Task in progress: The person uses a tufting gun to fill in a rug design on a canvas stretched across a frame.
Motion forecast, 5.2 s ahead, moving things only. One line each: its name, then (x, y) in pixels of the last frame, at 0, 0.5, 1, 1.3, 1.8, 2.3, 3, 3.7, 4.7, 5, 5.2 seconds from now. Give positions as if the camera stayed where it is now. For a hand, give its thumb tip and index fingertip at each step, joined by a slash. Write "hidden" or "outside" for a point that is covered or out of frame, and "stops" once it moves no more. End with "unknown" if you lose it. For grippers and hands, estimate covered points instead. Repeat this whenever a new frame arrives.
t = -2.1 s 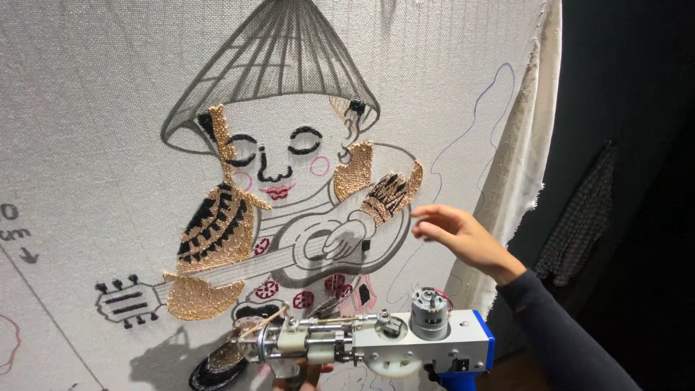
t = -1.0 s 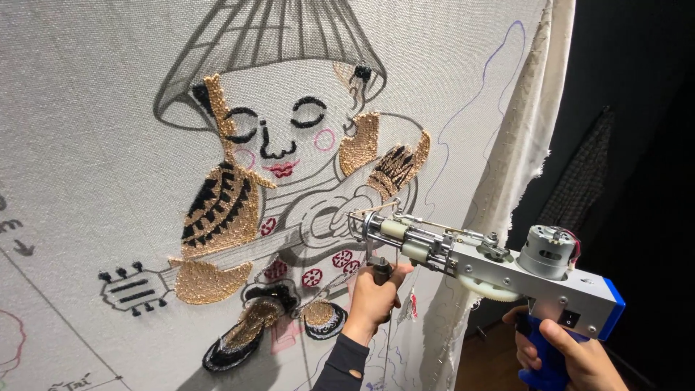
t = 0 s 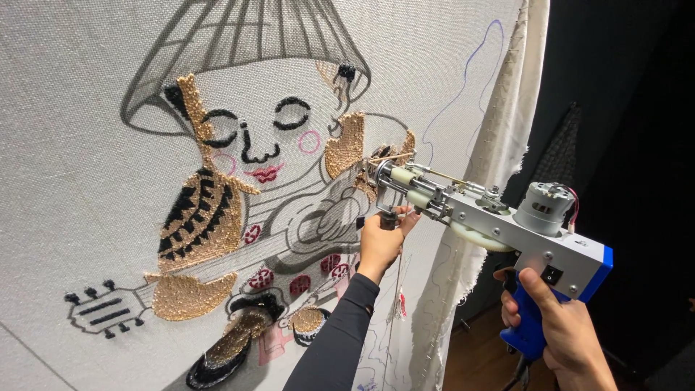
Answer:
silver and blue tufting gun: (491, 226) (475, 215) (450, 216) (449, 214) (455, 209) (458, 202) (463, 195) (466, 190) (504, 202) (521, 217) (510, 223)
left hand: (417, 215)/(409, 212) (408, 205)/(401, 204) (394, 198)/(390, 199) (395, 197)/(390, 196) (395, 192)/(389, 186) (396, 183)/(391, 179) (397, 175)/(393, 173) (396, 170)/(391, 167) (415, 184)/(417, 187) (428, 201)/(429, 203) (425, 208)/(426, 211)
right hand: (524, 269)/(504, 280) (503, 257)/(494, 268) (459, 257)/(453, 261) (457, 256)/(462, 275) (462, 248)/(455, 259) (462, 241)/(456, 256) (467, 234)/(459, 250) (469, 231)/(459, 245) (527, 250)/(503, 254) (551, 265)/(518, 264) (542, 269)/(513, 270)

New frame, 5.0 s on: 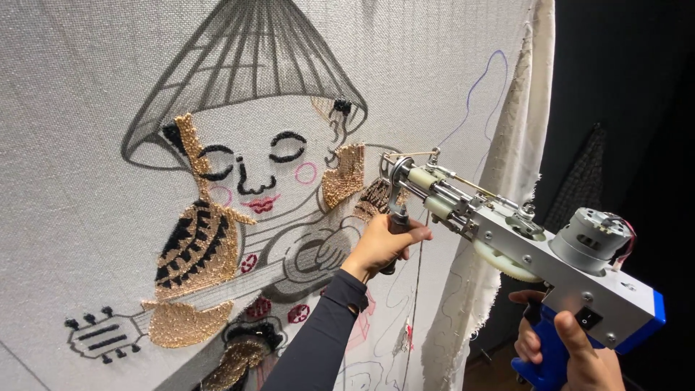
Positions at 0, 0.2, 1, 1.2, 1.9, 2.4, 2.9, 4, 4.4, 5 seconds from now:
silver and blue tufting gun: (522, 252) (511, 258) (496, 262) (492, 261) (456, 248) (454, 240) (459, 233) (478, 218) (492, 222) (539, 260)
left hand: (424, 232)/(427, 233) (422, 239)/(424, 241) (415, 252)/(416, 254) (418, 253)/(414, 254) (394, 231)/(392, 232) (399, 221)/(391, 225) (392, 216)/(390, 212) (393, 204)/(397, 198) (399, 208)/(404, 199) (438, 239)/(439, 245)
right hand: (553, 307)/(522, 300) (545, 310)/(516, 306) (529, 312)/(510, 308) (525, 310)/(503, 309) (471, 289)/(459, 297) (464, 279)/(457, 298) (469, 272)/(457, 289) (490, 263)/(473, 284) (510, 271)/(483, 287) (582, 323)/(549, 309)

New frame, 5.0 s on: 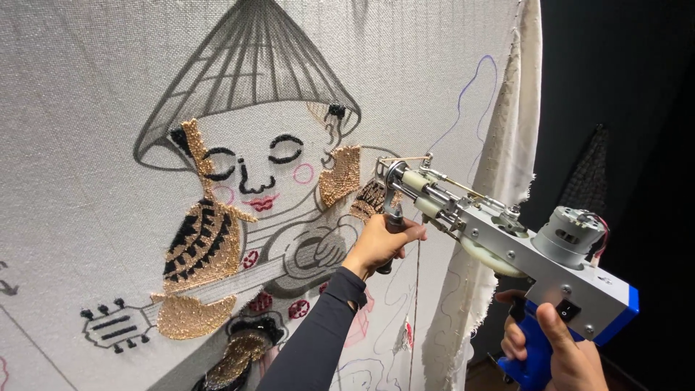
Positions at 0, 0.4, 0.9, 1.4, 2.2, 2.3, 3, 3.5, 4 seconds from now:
silver and blue tufting gun: (509, 247) (483, 255) (477, 250) (458, 241) (443, 231) (447, 229) (461, 218) (464, 212) (493, 225)
left hand: (420, 229)/(422, 235) (413, 252)/(411, 252) (412, 249)/(406, 249) (403, 235)/(400, 239) (383, 224)/(387, 218) (389, 218)/(390, 216) (390, 207)/(391, 200) (378, 205)/(389, 190) (416, 210)/(416, 214)
right hand: (542, 300)/(520, 292) (514, 304)/(506, 311) (508, 297)/(503, 309) (481, 283)/(465, 293) (456, 266)/(448, 284) (457, 263)/(450, 283) (469, 256)/(460, 276) (474, 250)/(459, 272) (522, 274)/(499, 278)

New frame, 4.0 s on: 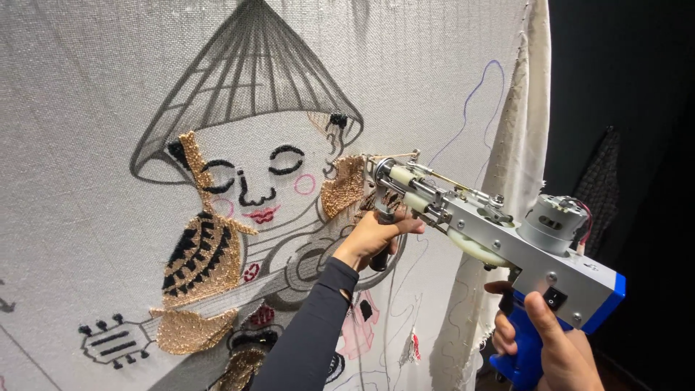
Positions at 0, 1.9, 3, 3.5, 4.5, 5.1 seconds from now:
silver and blue tufting gun: (496, 237) (53, 377) (329, 311) (451, 314) (500, 267) (487, 260)
left hand: (415, 221)/(416, 225) outside (257, 338)/(265, 335) (366, 310)/(370, 315) (419, 252)/(421, 249) (415, 246)/(417, 248)

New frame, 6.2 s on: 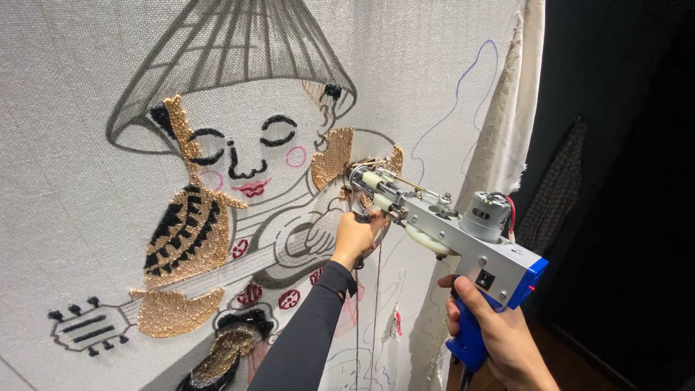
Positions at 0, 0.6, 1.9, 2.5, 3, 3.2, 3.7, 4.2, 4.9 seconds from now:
silver and blue tufting gun: (445, 232) (449, 229) (471, 215) (475, 202) (511, 221) (518, 233) (511, 253) (499, 254) (473, 241)
left hand: (380, 222)/(381, 219) (393, 209)/(381, 222) (393, 194)/(389, 201) (391, 184)/(389, 185) (417, 211)/(416, 206) (427, 217)/(425, 217) (430, 242)/(426, 241) (424, 245)/(421, 250) (408, 232)/(400, 229)
right hand: (460, 279)/(444, 287) (460, 273)/(451, 289) (483, 268)/(469, 284) (492, 253)/(474, 272) (539, 275)/(499, 276) (549, 292)/(510, 289) (548, 310)/(514, 308) (535, 307)/(505, 311) (502, 290)/(480, 294)

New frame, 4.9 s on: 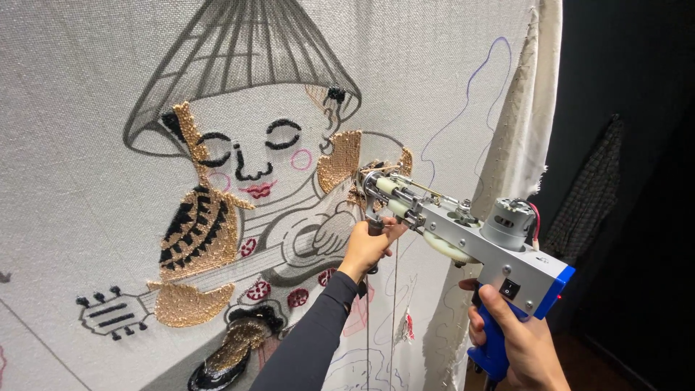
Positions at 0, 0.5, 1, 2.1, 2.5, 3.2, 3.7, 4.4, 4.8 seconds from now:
silver and blue tufting gun: (464, 238) (448, 231) (454, 225) (462, 207) (483, 217) (520, 254) (494, 251) (472, 236) (450, 229)
left hand: (404, 228)/(398, 225) (392, 219)/(385, 216) (392, 208)/(388, 206) (390, 188)/(387, 184) (396, 198)/(400, 193) (430, 234)/(425, 231) (417, 241)/(414, 236) (396, 228)/(399, 223) (393, 214)/(391, 217)
right hand: (484, 285)/(466, 290) (457, 276)/(450, 286) (459, 270)/(454, 282) (465, 251)/(460, 266) (498, 270)/(476, 275) (551, 310)/(514, 303) (524, 305)/(496, 305) (495, 281)/(480, 284) (457, 270)/(447, 279)

